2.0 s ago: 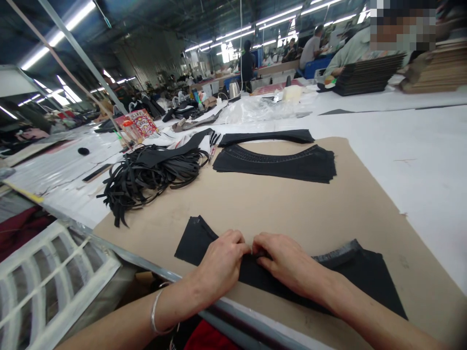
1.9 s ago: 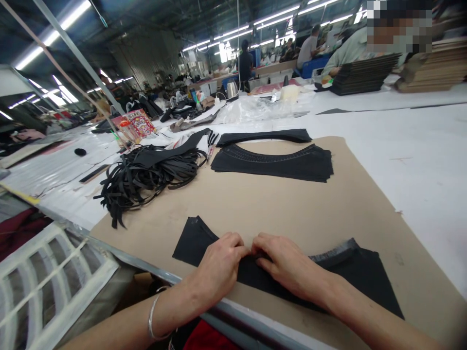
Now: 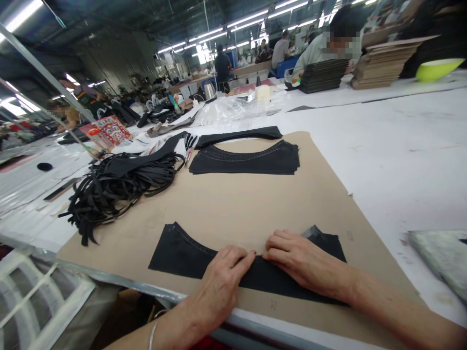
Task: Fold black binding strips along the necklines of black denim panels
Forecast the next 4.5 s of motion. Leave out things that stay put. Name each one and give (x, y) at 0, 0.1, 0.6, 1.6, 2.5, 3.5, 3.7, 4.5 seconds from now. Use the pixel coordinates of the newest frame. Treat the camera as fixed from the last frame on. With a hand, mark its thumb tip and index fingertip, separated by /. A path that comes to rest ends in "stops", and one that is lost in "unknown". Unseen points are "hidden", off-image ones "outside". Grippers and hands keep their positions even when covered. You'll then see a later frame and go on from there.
black denim neckline panel: (252, 272) (253, 273) (239, 278) (237, 268) stops
left hand: (237, 269)/(258, 257) (243, 274)/(261, 258) (224, 264)/(241, 254) (237, 276)/(257, 263) (265, 280)/(284, 269) (274, 284)/(293, 270) (277, 281)/(301, 270) (288, 287)/(306, 270)
right hand: (271, 259)/(269, 267) (272, 260)/(271, 267) (253, 266)/(251, 271) (278, 271)/(276, 278) (295, 274)/(299, 283) (312, 276)/(302, 271) (311, 275)/(304, 273) (328, 280)/(313, 280)

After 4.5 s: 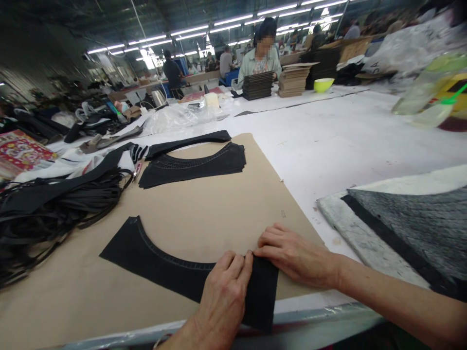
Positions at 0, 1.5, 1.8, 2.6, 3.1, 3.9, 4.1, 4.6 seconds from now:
black denim neckline panel: (188, 278) (188, 277) (189, 277) (175, 285) (159, 290) (175, 167) (179, 166) (190, 167)
left hand: (240, 274)/(253, 253) (249, 274)/(263, 245) (252, 272)/(264, 244) (230, 281)/(243, 264) (156, 246)/(165, 228) (131, 174)/(125, 169) (143, 178)/(139, 169) (249, 218)/(259, 213)
right hand: (267, 255)/(258, 260) (281, 260)/(274, 259) (281, 261)/(273, 261) (278, 265)/(255, 252) unknown

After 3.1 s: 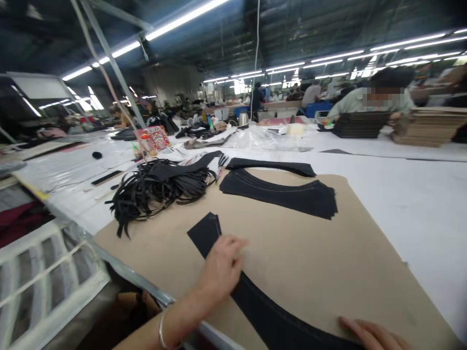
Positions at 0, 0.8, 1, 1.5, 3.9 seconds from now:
black denim neckline panel: (261, 313) (268, 198) (271, 200) (279, 200) (279, 200)
left hand: (237, 256)/(247, 243) (223, 179)/(219, 173) (231, 186)/(230, 178) (358, 292)/(373, 293) unknown

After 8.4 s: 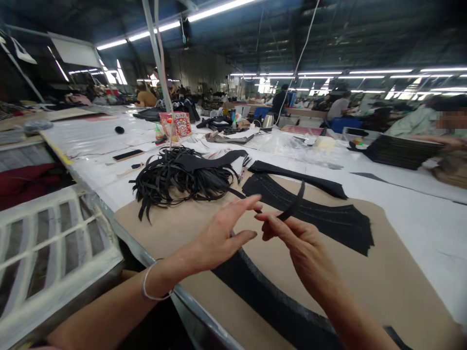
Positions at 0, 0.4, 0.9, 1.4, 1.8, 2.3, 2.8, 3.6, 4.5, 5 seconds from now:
black binding strip: (270, 219) (317, 297) outside outside (293, 310) (292, 304) (292, 304) (292, 304) (293, 307) (300, 314)
left hand: (255, 231)/(264, 198) (272, 281)/(273, 298) outside (297, 333)/(293, 338) (278, 293)/(279, 295) (277, 289)/(277, 293) (277, 290)/(278, 294) (276, 290)/(277, 295) (278, 288)/(281, 286) (288, 322)/(305, 319)
right hand: (270, 217)/(257, 219) (394, 307)/(363, 300) unknown

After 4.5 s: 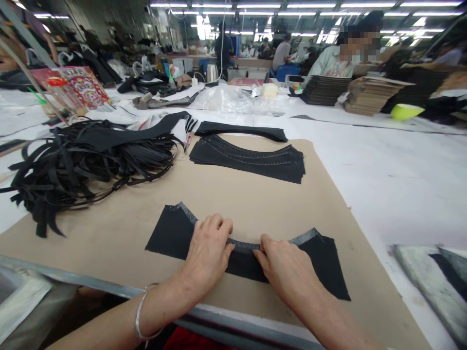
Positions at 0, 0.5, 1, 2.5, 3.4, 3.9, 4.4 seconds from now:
left hand: (230, 240)/(232, 238) (240, 264)/(254, 254) (240, 266)/(263, 255) (258, 272)/(282, 255) (270, 275)/(285, 255) stops
right hand: (261, 250)/(264, 253) (279, 251)/(292, 263) (297, 250)/(298, 258) (318, 242)/(321, 246) (318, 240)/(322, 240) (317, 242)/(316, 238) (318, 243)/(317, 239)

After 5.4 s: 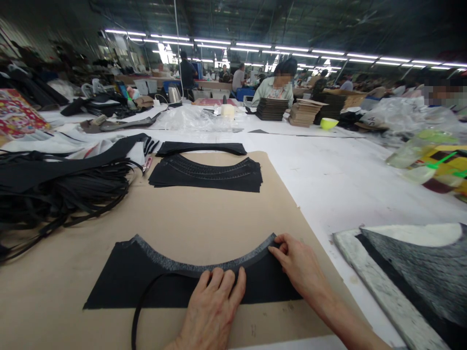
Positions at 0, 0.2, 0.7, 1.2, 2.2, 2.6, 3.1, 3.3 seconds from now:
left hand: (230, 300)/(244, 270) (232, 299)/(245, 270) (233, 299)/(245, 269) (233, 298)/(244, 269) (174, 279)/(186, 268) (152, 275)/(162, 272) (156, 267)/(163, 263) (157, 266)/(163, 262)
right hand: (274, 246)/(274, 245) (273, 246)/(275, 246) (275, 242)/(278, 252) (273, 241)/(277, 250) (212, 283)/(198, 274) (213, 284)/(193, 278) stops

